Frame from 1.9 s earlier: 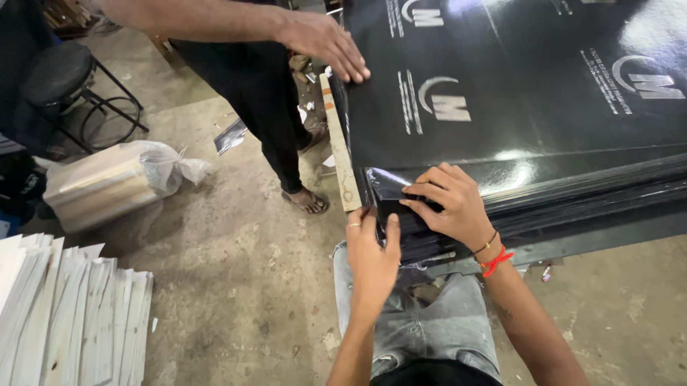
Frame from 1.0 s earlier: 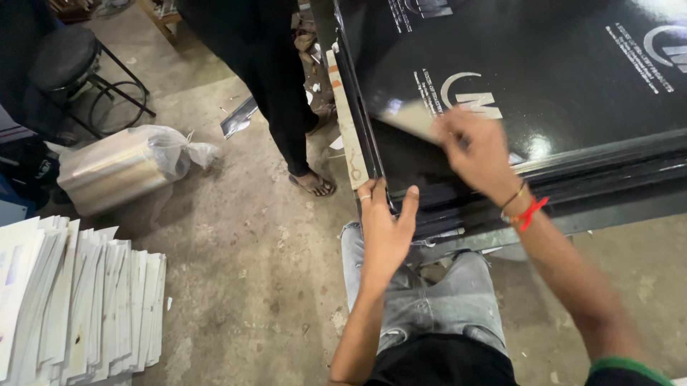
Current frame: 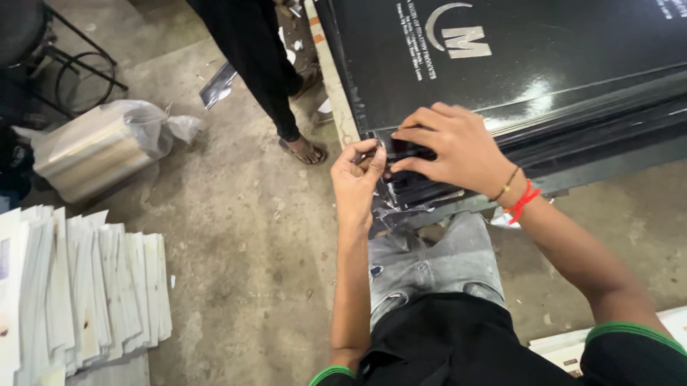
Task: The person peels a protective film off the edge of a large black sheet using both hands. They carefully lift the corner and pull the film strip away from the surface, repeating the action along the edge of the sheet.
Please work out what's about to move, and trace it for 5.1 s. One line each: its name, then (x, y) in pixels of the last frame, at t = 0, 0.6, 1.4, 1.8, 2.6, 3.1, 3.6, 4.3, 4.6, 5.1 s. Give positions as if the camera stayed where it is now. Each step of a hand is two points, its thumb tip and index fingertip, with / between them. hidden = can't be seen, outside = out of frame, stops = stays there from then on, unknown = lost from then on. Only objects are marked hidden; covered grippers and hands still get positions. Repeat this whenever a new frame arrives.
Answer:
glossy black printed sheet: (505, 48) (538, 31) hidden hidden hidden hidden hidden hidden hidden hidden
glossy black printed sheet: (505, 113) (530, 115) (511, 73) (587, 62) (503, 71) (506, 61) (506, 61) hidden hidden hidden
glossy black printed sheet: hidden hidden hidden (400, 102) (400, 102) (402, 136) (513, 81) (588, 46) (511, 60) (506, 57)
left hand: (383, 149)/(379, 142) (385, 147)/(378, 150) (382, 129)/(400, 139) (392, 133)/(395, 144) (397, 132)/(400, 136) (374, 133)/(399, 142) (383, 139)/(397, 146) (389, 143)/(394, 150) stops
right hand: (397, 167)/(400, 140) (403, 156)/(404, 138) (402, 137)/(421, 132) (433, 46)/(450, 58) (425, 153)/(419, 136) (422, 134)/(427, 131) (429, 132)/(435, 128) (477, 37)/(474, 39) (405, 128)/(396, 113) (414, 140)/(414, 128)

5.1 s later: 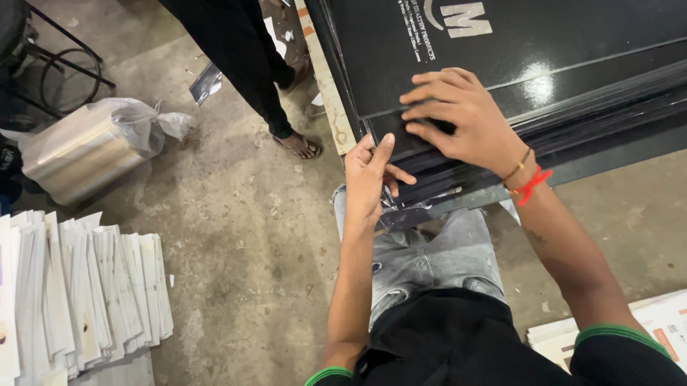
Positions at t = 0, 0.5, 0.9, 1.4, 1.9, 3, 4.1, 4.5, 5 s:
glossy black printed sheet: (505, 41) (487, 33) (487, 33) hidden hidden hidden hidden hidden hidden
glossy black printed sheet: (526, 94) (526, 94) (507, 82) (510, 43) (550, 30) (496, 2) hidden hidden hidden
glossy black printed sheet: hidden hidden hidden hidden (414, 106) (397, 128) (506, 33) (506, 47) (496, 45)
left hand: (390, 136)/(398, 139) (387, 131)/(393, 140) (371, 125)/(388, 145) (382, 129)/(386, 148) (384, 129)/(386, 153) (371, 122)/(386, 141) (388, 133)/(381, 151) stops
right hand: (412, 130)/(412, 118) (418, 153)/(416, 128) (413, 125)/(419, 121) (417, 116)/(433, 113) (458, 51)/(453, 60) (418, 138)/(417, 126) (445, 82)/(441, 81) (422, 111)/(415, 107) (412, 121)/(413, 101)

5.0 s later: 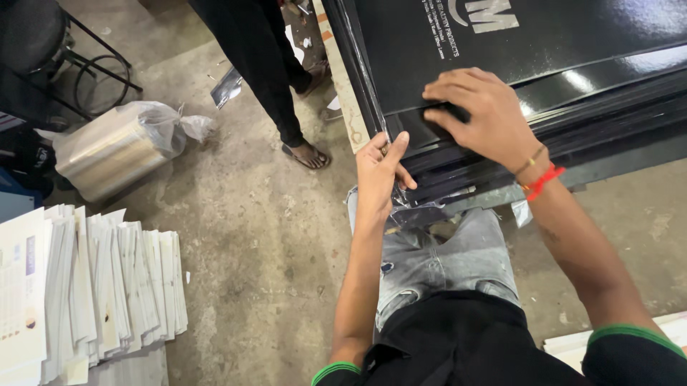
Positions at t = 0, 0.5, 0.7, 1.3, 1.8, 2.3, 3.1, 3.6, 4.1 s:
glossy black printed sheet: (515, 43) (524, 20) (524, 20) (524, 20) hidden hidden hidden hidden hidden
glossy black printed sheet: (537, 96) (426, 118) (423, 113) (540, 40) (588, 1) (504, 30) (489, 18) (489, 18) hidden
glossy black printed sheet: hidden hidden hidden hidden (448, 65) (448, 65) (516, 89) (506, 69) (592, 33)
left hand: (405, 134)/(401, 151) (406, 129)/(396, 156) (402, 124)/(399, 153) (406, 131)/(396, 152) (405, 127)/(387, 157) (403, 128)/(395, 152) (379, 123)/(405, 143) (397, 126)/(399, 147) (399, 120)/(401, 147)
right hand: (429, 118)/(430, 99) (445, 132)/(449, 114) (450, 121)/(451, 108) (459, 106)/(462, 98) (522, 29)/(523, 34) (428, 119)/(425, 103) (435, 111)/(433, 102) (436, 103)/(439, 96) (504, 22)/(496, 13)

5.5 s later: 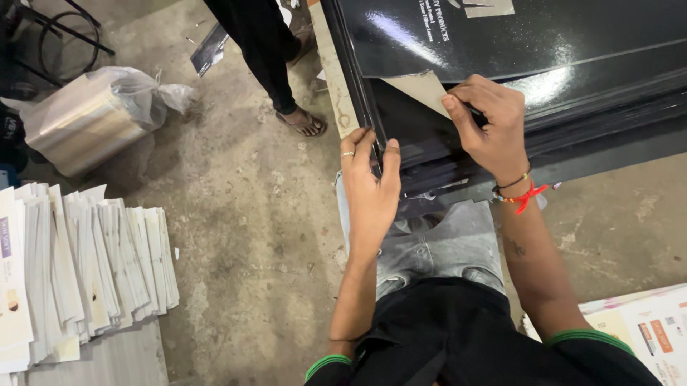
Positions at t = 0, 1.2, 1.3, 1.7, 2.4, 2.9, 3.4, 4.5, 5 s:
glossy black printed sheet: (429, 91) (538, 32) (555, 26) (506, 35) (498, 32) (498, 32) (498, 32) hidden hidden
glossy black printed sheet: hidden (399, 125) (399, 125) (399, 125) (394, 128) (402, 92) (500, 44) (509, 32) (490, 11)
left hand: (394, 142)/(378, 130) (386, 121)/(385, 121) (389, 120)/(386, 124) (387, 124)/(387, 120) (387, 122)/(386, 123) (380, 122)/(385, 119) (383, 124)/(387, 123) (386, 124)/(387, 122) (386, 120)/(386, 128)
right hand: (445, 96)/(453, 99) (446, 56)/(440, 47) (487, 51)/(462, 24) (427, 94)/(390, 81) (428, 138)/(424, 109) (435, 106)/(440, 103) (439, 108)/(436, 103) (413, 105)/(401, 78) (425, 125)/(414, 102)

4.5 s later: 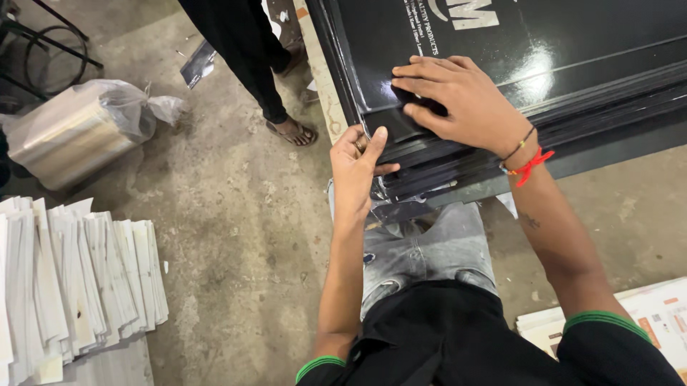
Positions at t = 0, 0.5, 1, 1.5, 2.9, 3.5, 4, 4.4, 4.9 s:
glossy black printed sheet: (505, 43) (487, 23) (487, 23) hidden hidden hidden hidden hidden hidden
glossy black printed sheet: (399, 125) (399, 118) (499, 76) (515, 53) (480, 34) (480, 34) hidden hidden hidden
glossy black printed sheet: hidden hidden hidden (398, 117) (397, 123) (490, 69) (491, 53) (490, 46) (475, 52)
left hand: (382, 130)/(383, 129) (382, 127)/(382, 134) (365, 123)/(382, 132) (373, 126)/(383, 131) (377, 124)/(376, 142) (368, 125)/(377, 138) (370, 125)/(378, 138) (374, 122)/(374, 142) (372, 123)/(379, 137)
right hand: (409, 112)/(397, 85) (420, 133)/(410, 110) (421, 130)/(412, 116) (427, 102)/(427, 94) (418, 144)/(415, 113) (423, 117)/(423, 104) (434, 103)/(442, 95) (430, 93)/(420, 90) (403, 91)/(392, 85)

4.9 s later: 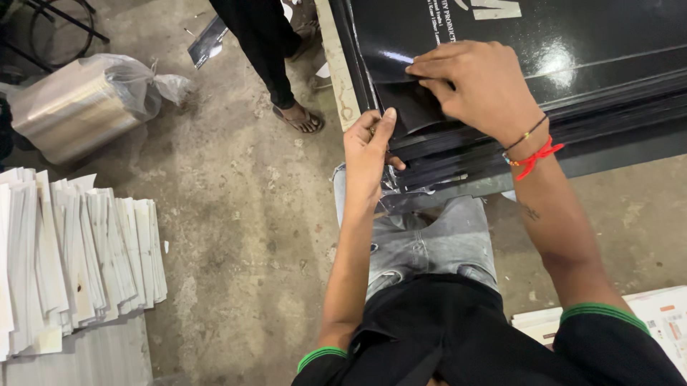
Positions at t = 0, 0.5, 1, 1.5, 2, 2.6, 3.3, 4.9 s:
glossy black printed sheet: (413, 107) (415, 109) (423, 97) (522, 65) (548, 54) (549, 62) (515, 56) hidden
glossy black printed sheet: hidden hidden hidden hidden (440, 103) (432, 106) (422, 119) (627, 61)
left hand: (391, 111)/(396, 126) (391, 110)/(394, 127) (383, 106)/(396, 128) (393, 113)/(396, 131) (398, 108)/(393, 136) (408, 101)/(410, 101) (405, 102)/(393, 122) (398, 101)/(394, 103)
right hand: (426, 79)/(416, 72) (439, 134)/(435, 98) (443, 117)/(442, 101) (442, 111)/(439, 96) (495, 39)/(470, 38) (453, 73)/(429, 69) (436, 137)/(436, 104) (510, 25)/(515, 40)

